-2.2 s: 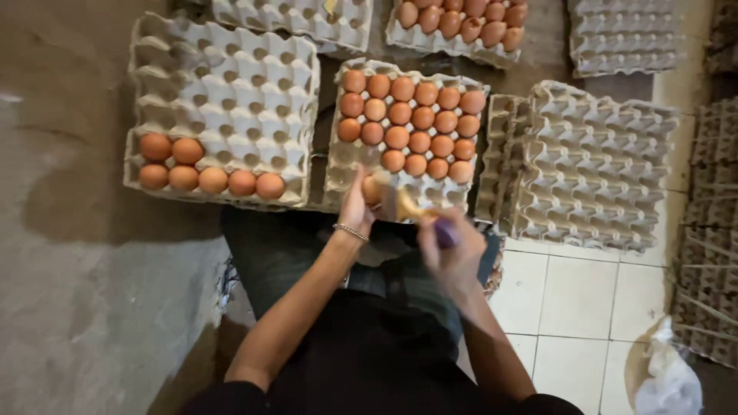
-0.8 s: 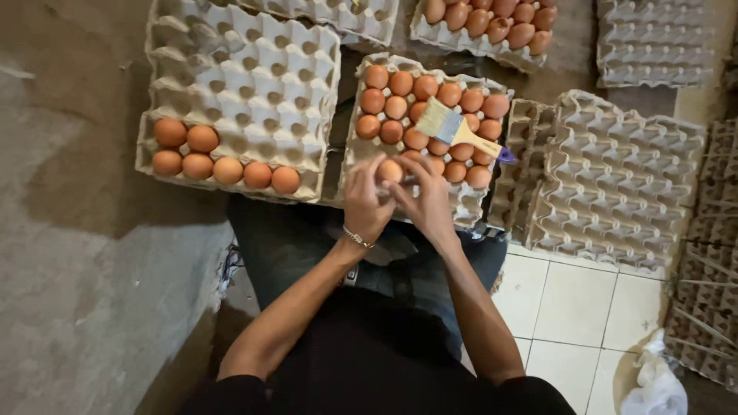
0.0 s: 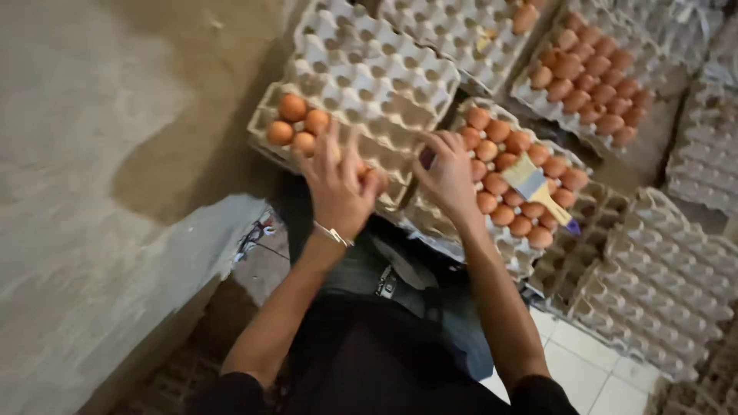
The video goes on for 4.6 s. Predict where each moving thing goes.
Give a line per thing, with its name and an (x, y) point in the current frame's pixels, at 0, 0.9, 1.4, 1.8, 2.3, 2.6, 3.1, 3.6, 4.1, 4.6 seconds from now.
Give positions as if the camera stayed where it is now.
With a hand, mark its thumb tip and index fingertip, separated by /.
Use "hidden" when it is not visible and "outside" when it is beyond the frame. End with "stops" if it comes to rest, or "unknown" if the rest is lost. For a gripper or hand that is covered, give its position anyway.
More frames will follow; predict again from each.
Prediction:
paintbrush with purple-tipped wooden handle: (539, 191) (539, 191) (548, 194) (509, 251) (545, 247) (535, 249) (510, 268) (521, 261) (556, 256) (523, 262)
light brown egg: (428, 157) (468, 193) stops
brown egg: (317, 121) (434, 169) (457, 207) (441, 196) (449, 207) (449, 211) stops
left hand: (378, 171)/(357, 127) (456, 187)/(439, 152) (464, 197)/(475, 207) (441, 193)/(448, 196) (462, 200)/(450, 191) (461, 198)/(463, 198) (466, 199)/(468, 207) (463, 202)/(472, 205) (459, 198)/(467, 210) (462, 202)/(472, 206)
right hand: (414, 162)/(416, 137) (497, 162)/(492, 161) (563, 227)/(584, 222) (531, 272)/(543, 264) (595, 264)/(573, 255) (588, 265)/(576, 262) (548, 272)/(540, 274) (552, 265)/(562, 272) (597, 271)/(581, 265) (572, 275)/(560, 275)

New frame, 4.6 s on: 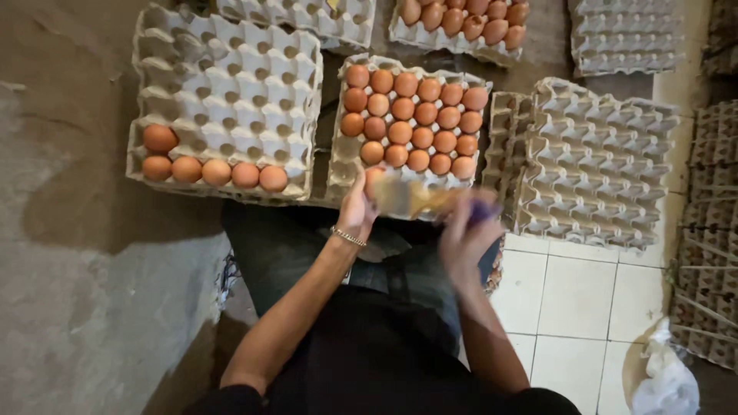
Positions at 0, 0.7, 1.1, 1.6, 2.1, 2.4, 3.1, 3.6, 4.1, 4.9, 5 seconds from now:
paintbrush with purple-tipped wooden handle: (426, 199) (433, 202) (426, 208) (414, 216) (430, 194) (426, 202) (419, 212) (404, 224) (440, 180) (438, 186) (413, 217)
left hand: (365, 164)/(382, 163) (377, 169)/(383, 166) (366, 171)/(384, 175) (377, 163)/(391, 178) (372, 172)/(374, 173) (364, 167)/(379, 169) (375, 168)/(383, 167) (368, 163)/(384, 168) (362, 166)/(375, 172) (355, 164)/(376, 168) (366, 168)/(382, 174)
right hand: (465, 194)/(457, 198) (473, 197)/(467, 200) (449, 197)/(448, 200) (431, 207)/(432, 210) (460, 191)/(456, 191) (462, 201)/(451, 209) (451, 212)/(445, 216) (415, 226)/(419, 225) (479, 185)/(470, 186) (482, 182)/(475, 180) (426, 211)/(425, 220)

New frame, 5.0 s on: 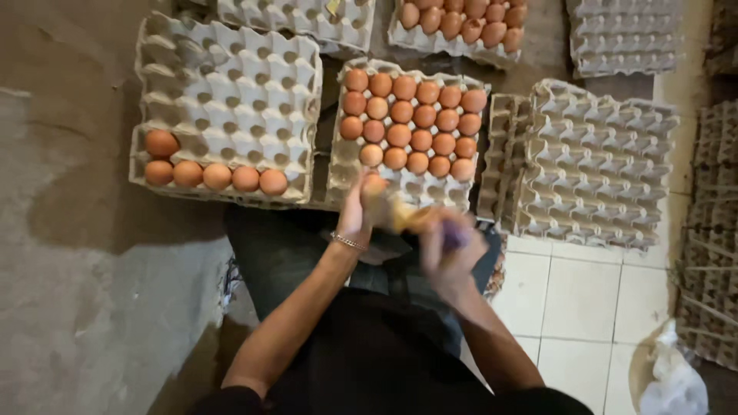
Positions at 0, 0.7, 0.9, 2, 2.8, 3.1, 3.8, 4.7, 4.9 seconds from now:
paintbrush with purple-tipped wooden handle: (407, 218) (419, 203) (400, 229) (411, 212) (444, 184) (433, 192) (412, 207) (440, 128) (436, 128)
brown egg: (374, 187) (367, 192) (372, 189) (377, 186) (374, 190) (371, 188) (369, 189) (341, 179) (352, 179)
left hand: (363, 169)/(379, 175) (365, 163)/(376, 179) (364, 171)/(378, 179) (372, 177)/(379, 173) (366, 168)/(380, 172) (359, 168)/(375, 167) (364, 165)/(377, 172) (354, 183)/(334, 161) (364, 182)/(334, 153)
right hand: (421, 212)/(421, 221) (455, 205)/(452, 206) (419, 224)/(421, 226) (433, 204)/(433, 209) (468, 185)/(465, 187) (459, 194)/(459, 201) (444, 206)/(440, 211) (468, 125)/(482, 135) (457, 137)/(479, 126)

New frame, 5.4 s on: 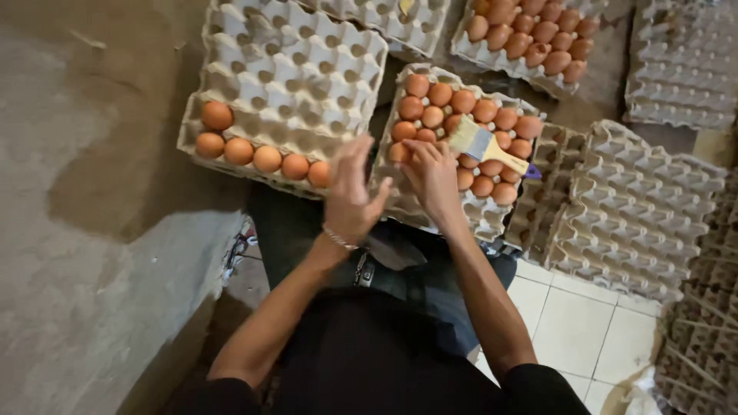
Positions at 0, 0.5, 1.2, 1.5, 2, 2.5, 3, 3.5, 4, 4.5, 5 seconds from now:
paintbrush with purple-tipped wooden handle: (491, 150) (491, 150) (491, 150) (491, 150) (490, 154) (486, 225) (496, 244) (510, 245) (528, 227) (488, 241) (513, 227)
brown egg: (217, 115) (207, 116) (202, 110) (352, 159) (424, 213) (410, 191) (418, 201) (427, 197) (430, 200) (430, 190) (426, 196)
left hand: (388, 175)/(372, 138) (233, 121)/(186, 96) (211, 116)/(187, 98) (341, 155)/(351, 140) (417, 195)/(437, 218) (413, 176)/(409, 172) (414, 187)/(427, 188) (434, 187)/(427, 183) (431, 181)/(437, 184) (427, 172)/(427, 171) (420, 173)/(434, 179)
right hand: (400, 169)/(403, 143) (371, 158)/(384, 133) (222, 134)/(203, 95) (337, 185)/(360, 145) (515, 181)/(529, 167) (502, 247)/(503, 237) (527, 253)/(519, 258) (548, 251)/(535, 245) (562, 240)/(551, 228) (516, 244)/(511, 237) (547, 245)/(544, 236)

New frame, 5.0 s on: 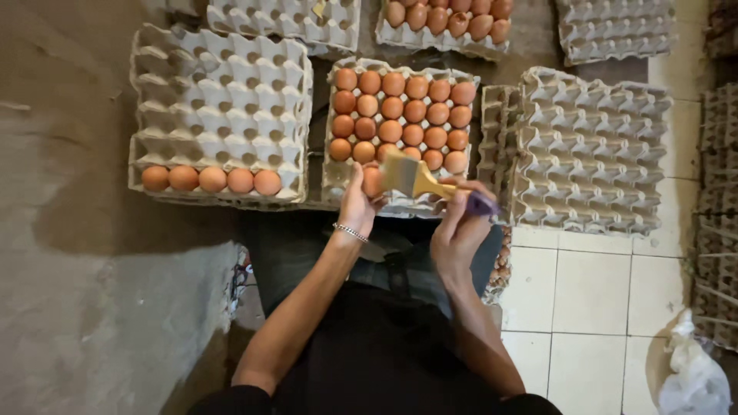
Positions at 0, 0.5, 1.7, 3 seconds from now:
paintbrush with purple-tipped wooden handle: (429, 184) (433, 178) (429, 192) (402, 212)
left hand: (357, 162)/(375, 165) (357, 158)/(375, 160) (376, 165)/(379, 164) (370, 161)/(373, 164)
right hand: (461, 193)/(459, 186) (472, 180)/(462, 174) (472, 185)/(460, 178) (417, 205)/(415, 210)

